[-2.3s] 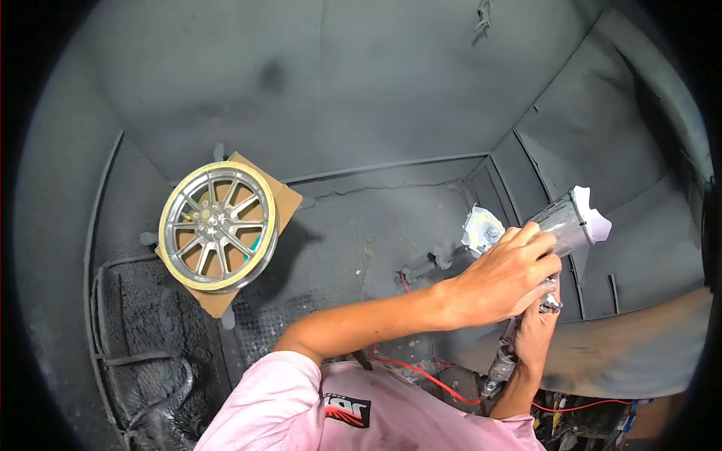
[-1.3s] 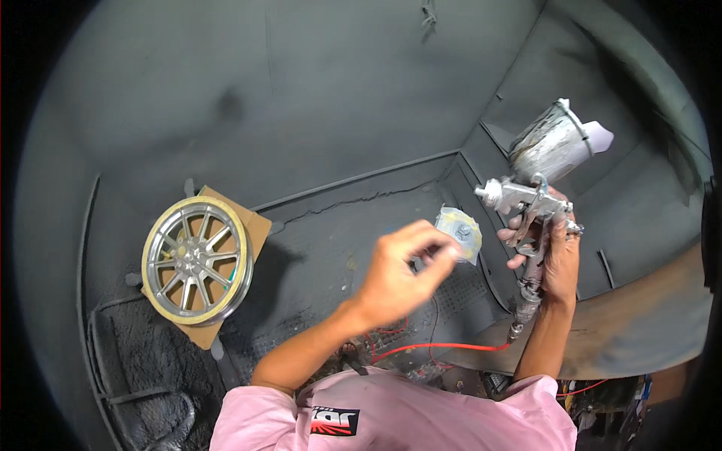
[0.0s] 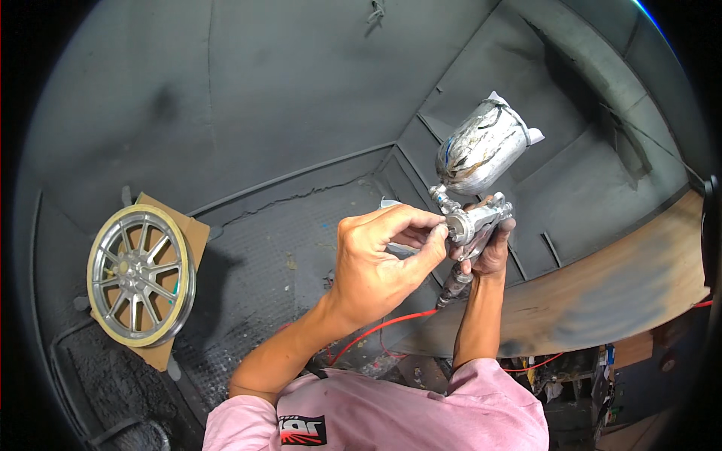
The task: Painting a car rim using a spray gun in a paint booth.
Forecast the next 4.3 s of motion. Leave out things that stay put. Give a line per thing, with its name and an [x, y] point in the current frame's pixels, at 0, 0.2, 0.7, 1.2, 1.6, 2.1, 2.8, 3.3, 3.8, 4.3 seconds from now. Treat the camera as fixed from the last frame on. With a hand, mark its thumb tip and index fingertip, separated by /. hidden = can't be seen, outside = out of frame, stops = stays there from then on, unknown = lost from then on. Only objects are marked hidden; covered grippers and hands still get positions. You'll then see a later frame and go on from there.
metal spray gun with paint cup: [478, 209] [477, 209] [468, 208] [466, 210] [435, 215] [434, 219] [437, 223] [369, 241] [342, 273] [329, 249]
left hand: [442, 233]/[441, 222] [433, 229]/[433, 223] [398, 211]/[412, 212] [399, 212]/[411, 212] [408, 278]/[412, 268] [447, 244]/[445, 230] [448, 247]/[448, 233] [349, 259]/[316, 237] [338, 274]/[312, 284] [328, 250]/[303, 258]
right hand: [517, 221]/[469, 208] [516, 224]/[465, 205] [497, 223]/[467, 201] [487, 227]/[462, 216] [426, 226]/[428, 213] [427, 241]/[424, 224] [432, 241]/[427, 224] [365, 265]/[368, 245] [338, 291]/[333, 284] [322, 273]/[321, 257]

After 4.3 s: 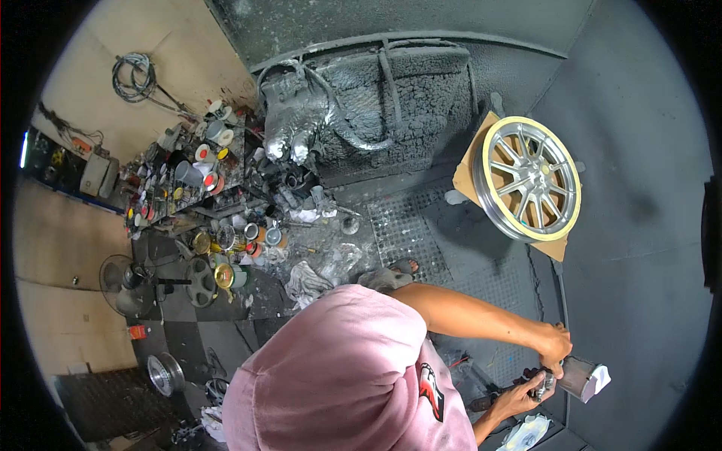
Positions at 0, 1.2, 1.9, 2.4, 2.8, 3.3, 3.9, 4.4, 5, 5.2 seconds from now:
metal spray gun with paint cup: [555, 380] [601, 329] [552, 200] [585, 197] [549, 206] [481, 179] [244, 269] [181, 303] [177, 312] [189, 314]
left hand: [554, 379]/[546, 356] [506, 287]/[504, 276] [522, 159]/[524, 157] [523, 158]/[525, 149] [433, 231]/[423, 235] [427, 249]/[412, 233] [251, 270]/[251, 265] [187, 300]/[187, 294] [178, 309]/[183, 301] [184, 316]/[192, 312]
right hand: [544, 375]/[549, 373] [596, 331]/[603, 330] [543, 203]/[545, 202] [575, 200]/[578, 200] [544, 216]/[546, 209] [473, 198]/[477, 177] [269, 272]/[260, 258] [246, 185]/[250, 183] [250, 179]/[255, 175] [248, 181]/[258, 178]

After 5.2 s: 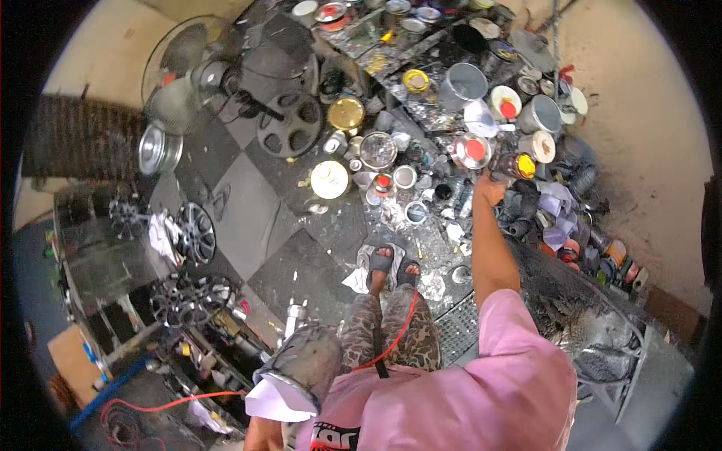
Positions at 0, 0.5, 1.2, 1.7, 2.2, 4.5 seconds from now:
metal spray gun with paint cup: [298, 361] [322, 342] [331, 408] [281, 431] [234, 417] outside
small dark pliers: [487, 174] [492, 203] [383, 262] [312, 315] [232, 367] outside
left hand: [292, 373]/[295, 339] [311, 375]/[319, 321] [333, 428]/[335, 406] [281, 443]/[285, 424] [244, 432]/[236, 412] outside/[264, 443]
right hand: [485, 168]/[493, 179] [484, 201]/[494, 200] [384, 271]/[379, 257] [311, 323]/[306, 310] [236, 374]/[234, 364] outside

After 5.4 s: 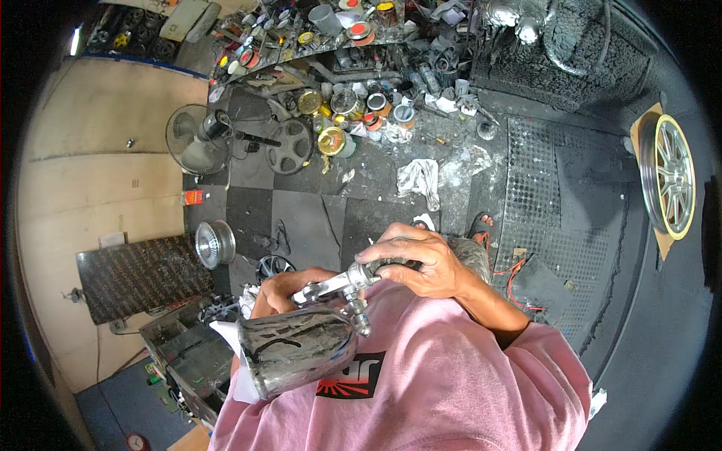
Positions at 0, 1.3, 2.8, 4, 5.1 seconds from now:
metal spray gun with paint cup: [325, 312] [323, 325] [324, 322] [325, 333] [322, 325]
small dark pliers: [390, 264] [385, 294] [387, 291] [390, 311] [385, 299]
left hand: [296, 319]/[347, 302] [314, 331]/[347, 300] [277, 349]/[356, 310] [290, 347]/[361, 325] [282, 347]/[355, 320]
right hand: [378, 277]/[363, 256] [366, 324]/[376, 285] [364, 312]/[385, 283] [376, 333]/[381, 311] [366, 322]/[384, 294]

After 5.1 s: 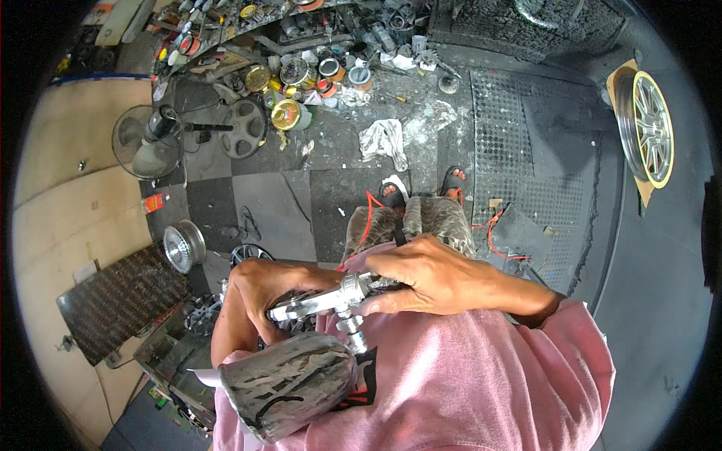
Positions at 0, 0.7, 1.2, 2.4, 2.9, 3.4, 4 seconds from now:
metal spray gun with paint cup: [320, 327] [319, 328] [315, 329] [437, 216] [459, 132] [356, 53] [290, 42]
small dark pliers: [386, 285] [386, 290] [385, 297] [514, 152] [527, 94] [459, 21] [382, 10]
left hand: [283, 362]/[355, 312] [283, 348]/[353, 316] [278, 343]/[350, 318] [369, 264]/[465, 185] [406, 162]/[490, 121] [290, 72]/[410, 47] [225, 53]/[339, 34]
right hand: [370, 316]/[382, 278] [376, 320]/[389, 274] [370, 324]/[377, 288] [515, 186]/[494, 146] [531, 116]/[516, 86] [446, 15]/[436, 32] [350, 25]/[375, 6]

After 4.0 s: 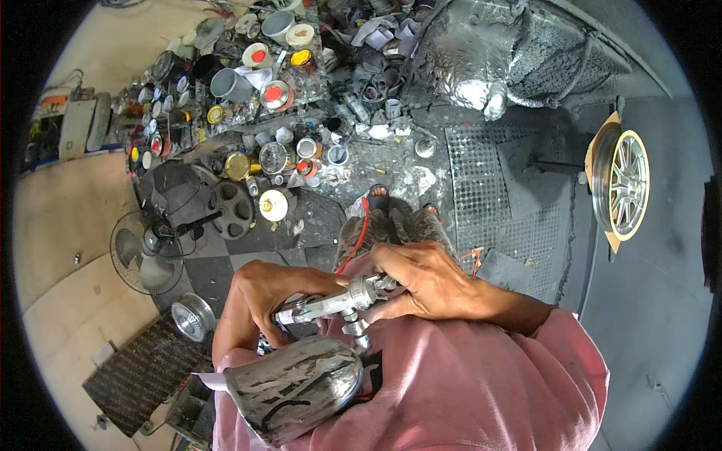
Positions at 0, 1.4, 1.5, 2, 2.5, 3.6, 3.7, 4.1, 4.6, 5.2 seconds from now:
metal spray gun with paint cup: [325, 331] [337, 333] [335, 334] [335, 331] [329, 317] [243, 235] [245, 240] [306, 186] [520, 194] [554, 308]
small dark pliers: [390, 286] [407, 287] [405, 293] [408, 305] [397, 277] [287, 64] [274, 61] hidden hidden hidden
left hand: [284, 359]/[352, 291] [305, 361]/[363, 310] [292, 359]/[365, 314] [291, 356]/[367, 306] [282, 356]/[355, 276] [251, 236]/[256, 230] [252, 241]/[257, 235] [317, 178]/[325, 172] [514, 209]/[487, 166] [555, 311]/[546, 287]
right hand: [369, 320]/[382, 274] [387, 321]/[405, 280] [386, 323]/[404, 282] [398, 333]/[408, 286] [374, 312]/[372, 257] [287, 76]/[290, 67] [273, 74]/[277, 62] [343, 202]/[325, 177] [505, 228]/[520, 203] [540, 318]/[548, 309]

